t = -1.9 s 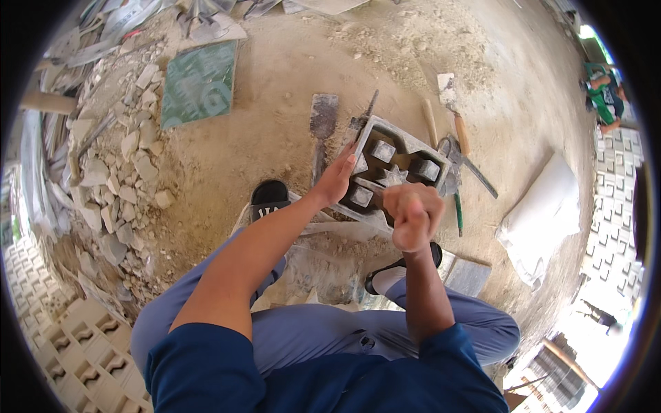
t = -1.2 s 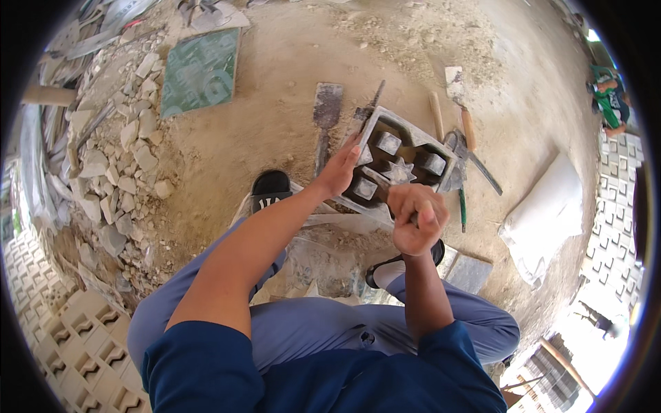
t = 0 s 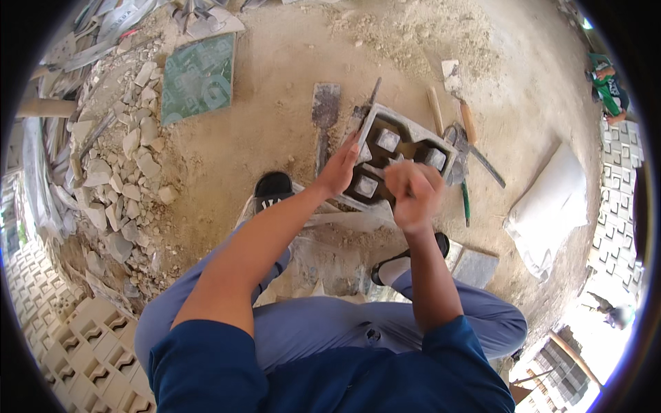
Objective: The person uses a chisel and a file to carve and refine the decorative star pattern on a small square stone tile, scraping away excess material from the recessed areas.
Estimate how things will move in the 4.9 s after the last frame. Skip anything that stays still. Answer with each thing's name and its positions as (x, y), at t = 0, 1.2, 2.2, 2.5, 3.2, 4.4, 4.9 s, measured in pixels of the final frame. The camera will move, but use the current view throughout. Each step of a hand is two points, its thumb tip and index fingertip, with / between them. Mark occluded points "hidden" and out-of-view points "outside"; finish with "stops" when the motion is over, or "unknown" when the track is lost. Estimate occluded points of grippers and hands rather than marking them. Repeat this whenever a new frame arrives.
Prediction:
flat metal chisel: (380, 173) (378, 178) (369, 177) (386, 183) (382, 193) (388, 158) (387, 155)
right hand: (412, 174)/(404, 198) (425, 170)/(400, 201) (399, 180)/(393, 194) (388, 160)/(393, 185) (386, 205)/(390, 228) (423, 146)/(408, 171) (409, 132)/(404, 163)

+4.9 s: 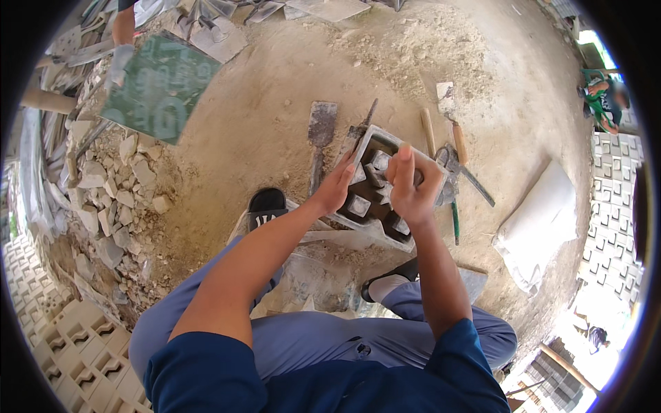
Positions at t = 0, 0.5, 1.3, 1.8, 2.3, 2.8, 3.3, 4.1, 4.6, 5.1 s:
flat metal chisel: (386, 176) (391, 179) (416, 202) (412, 194) (403, 197) (391, 200) (384, 202) (384, 199) (378, 203) (379, 195)
right hand: (410, 155)/(402, 184) (416, 156)/(404, 182) (494, 229)/(452, 213) (468, 215)/(451, 196) (426, 197)/(424, 196) (402, 204)/(408, 205) (429, 256)/(403, 221) (421, 218)/(388, 204) (409, 240)/(379, 207) (421, 227)/(385, 201)

